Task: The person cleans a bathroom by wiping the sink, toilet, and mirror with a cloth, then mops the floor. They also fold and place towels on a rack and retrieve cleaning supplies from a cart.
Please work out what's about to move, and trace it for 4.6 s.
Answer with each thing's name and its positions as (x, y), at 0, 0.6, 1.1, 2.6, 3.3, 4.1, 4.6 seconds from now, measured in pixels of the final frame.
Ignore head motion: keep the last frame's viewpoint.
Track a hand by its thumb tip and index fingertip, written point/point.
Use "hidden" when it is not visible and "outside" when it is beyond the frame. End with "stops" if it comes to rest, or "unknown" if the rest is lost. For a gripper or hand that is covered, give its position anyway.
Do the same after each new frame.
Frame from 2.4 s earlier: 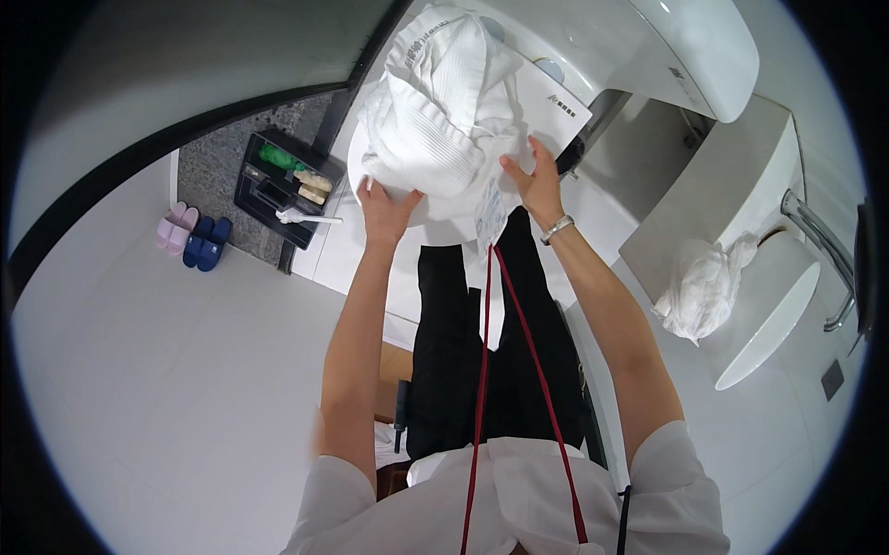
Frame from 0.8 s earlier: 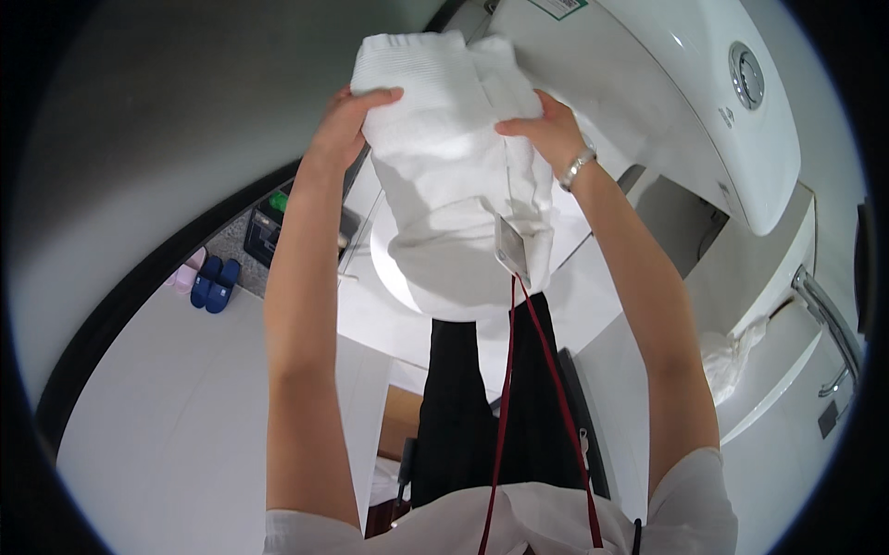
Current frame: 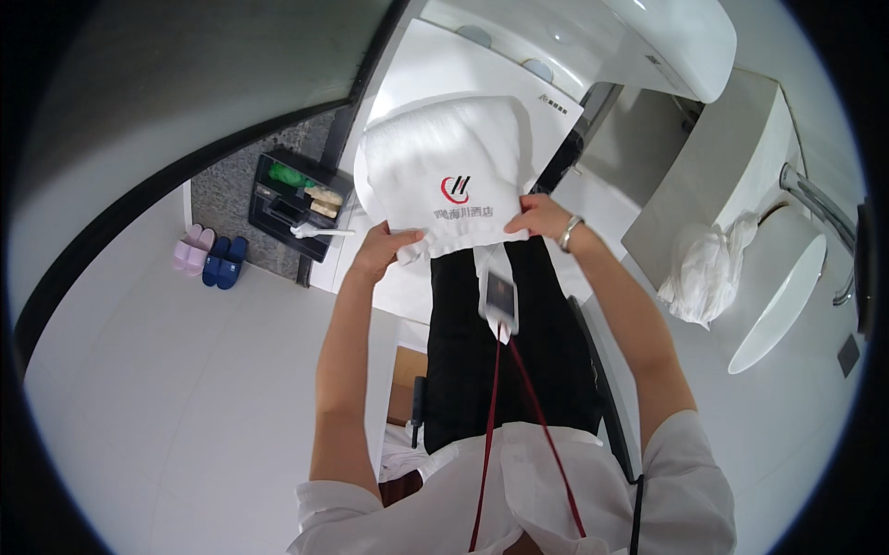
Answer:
black cleaning caddy with supplies: (299, 204) (299, 204) (299, 204) (299, 204) (299, 204) (318, 236) (428, 351)
left hand: (420, 230)/(409, 222) (416, 222)/(410, 212) (196, 491)/(95, 431) (403, 318)/(398, 312) (383, 390)/(374, 375) (391, 390)/(381, 378) (343, 372)/(335, 362)
right hand: (505, 226)/(508, 217) (504, 209)/(504, 196) (694, 478)/(772, 452) unknown

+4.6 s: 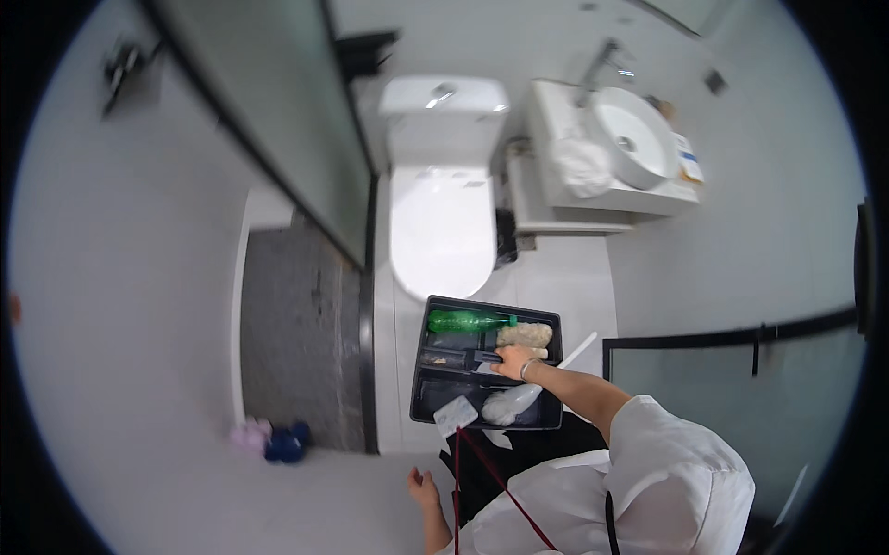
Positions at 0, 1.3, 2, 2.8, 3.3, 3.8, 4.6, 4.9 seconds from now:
black cleaning caddy with supplies: (486, 364) (616, 518) outside (720, 515) (744, 466) (755, 407) (733, 308) (716, 305)
wooden room door: hidden hidden (804, 456) (810, 466) (805, 472) (752, 407) stops
left hand: (428, 471)/(416, 468) (639, 326)/(632, 317) (666, 487)/(661, 488) (780, 474)/(791, 461) (776, 485)/(784, 475) (760, 412)/(758, 407) (752, 365)/(748, 364) (752, 353)/(748, 354)
right hand: (492, 367)/(500, 359) (624, 528)/(607, 526) outside (725, 508)/(718, 507) (746, 462)/(740, 463) (756, 402)/(753, 404) (731, 305)/(730, 306) (720, 298)/(718, 296)

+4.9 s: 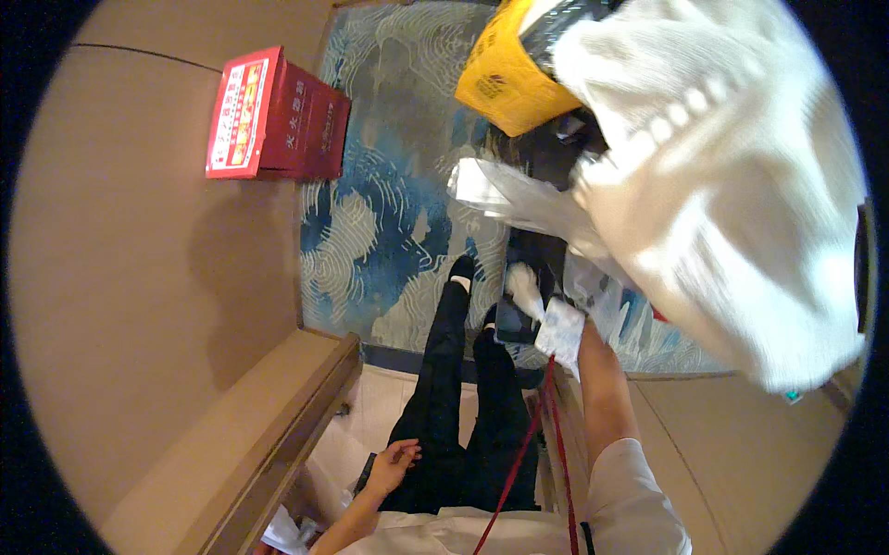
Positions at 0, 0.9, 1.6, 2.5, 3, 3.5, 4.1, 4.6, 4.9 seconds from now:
left hand: (412, 451)/(415, 443) (389, 282)/(397, 273) unknown
right hand: (565, 286)/(570, 281) (562, 369)/(562, 365) (674, 339)/(671, 334) (708, 326)/(703, 322) (722, 298)/(717, 297) (738, 275)/(745, 269) (752, 268)/(757, 259) (738, 277)/(743, 272) (743, 286)/(741, 281)

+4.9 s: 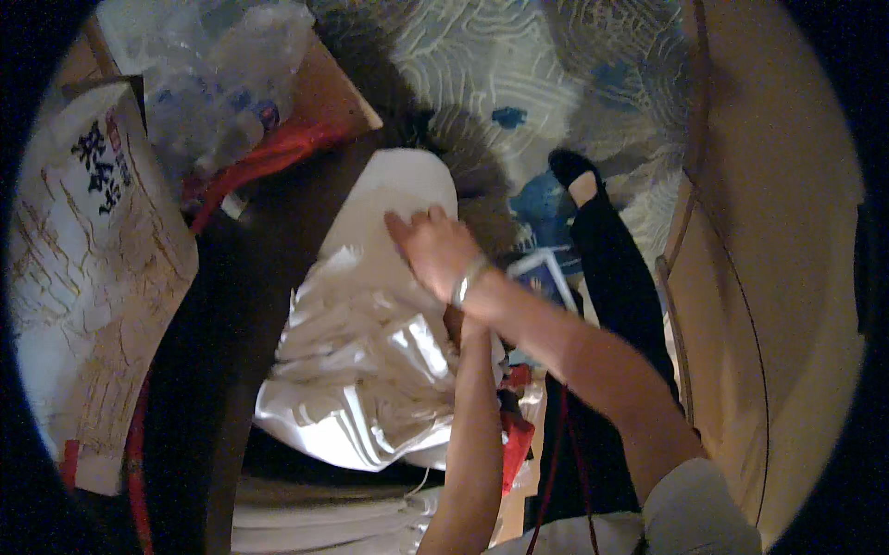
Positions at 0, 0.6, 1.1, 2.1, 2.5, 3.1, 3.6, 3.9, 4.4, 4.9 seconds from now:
white towel with hotel logo: (400, 197) (532, 194) (598, 287) (614, 457) (601, 476) (688, 489) (727, 454) (746, 450) (749, 455) (748, 412)
left hand: (468, 272)/(443, 249) (453, 265)/(444, 259) (478, 267)/(454, 246) (575, 482)/(581, 457) (574, 490)/(578, 459) (670, 518)/(685, 499) (734, 453)/(738, 439) (748, 446)/(747, 441) (751, 446)/(750, 442) (763, 418)/(770, 406)
right hand: (406, 242)/(398, 221) (572, 236)/(574, 215) (655, 326)/(644, 293) (632, 487)/(645, 443) (580, 519)/(615, 478) (662, 507)/(666, 485) (726, 474)/(729, 470) (747, 466)/(750, 464) (750, 466)/(754, 467) (746, 418)/(747, 418)

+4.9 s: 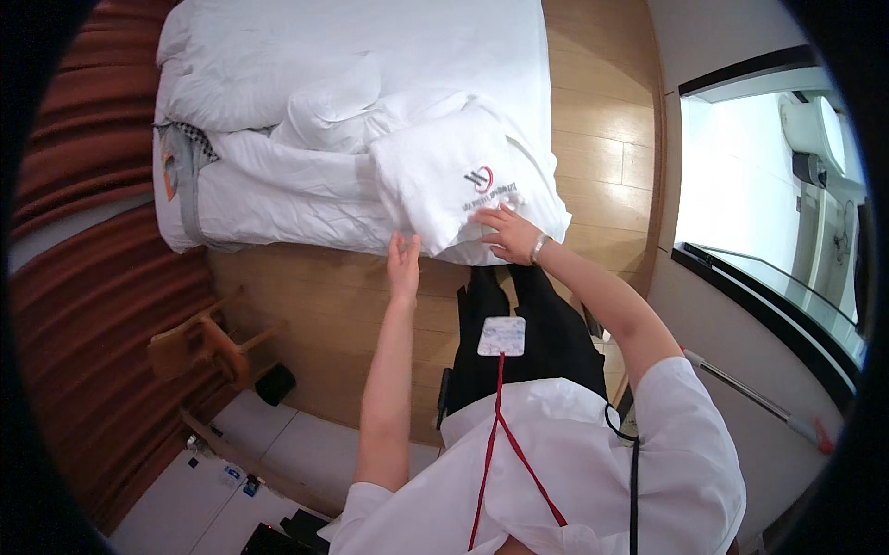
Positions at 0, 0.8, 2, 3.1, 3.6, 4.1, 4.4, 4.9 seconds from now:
white towel with hotel logo: (451, 173) (442, 183) (625, 228) (817, 166) hidden hidden hidden hidden
left hand: (418, 239)/(398, 236) (397, 223)/(386, 201) (583, 204)/(577, 196) (820, 148)/(809, 124) unknown
right hand: (497, 239)/(485, 226) (508, 213)/(499, 191) (637, 281)/(640, 268) (814, 196)/(809, 207) unknown

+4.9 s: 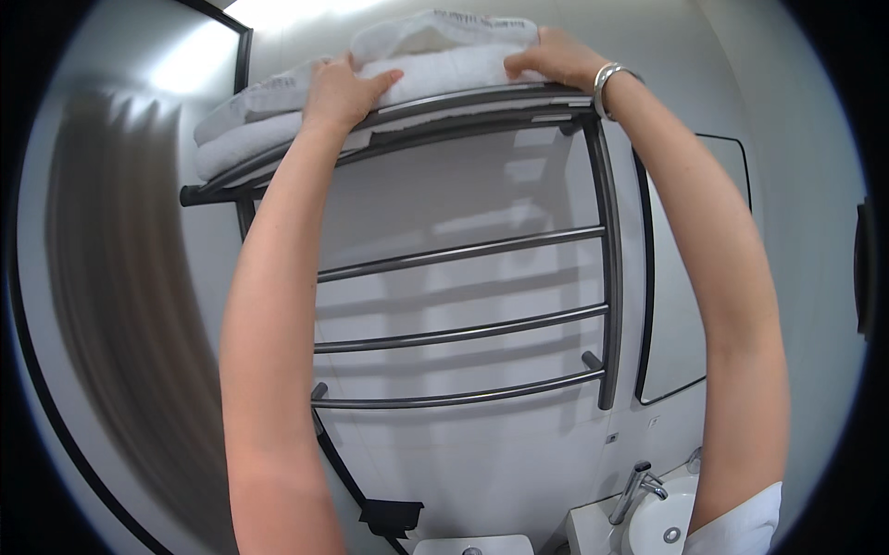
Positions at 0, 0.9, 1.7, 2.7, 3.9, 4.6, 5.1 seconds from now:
left hand: (396, 75)/(356, 51) (416, 351)/(417, 320) outside unknown
right hand: (513, 72)/(531, 72) (630, 463)/(633, 446) unknown

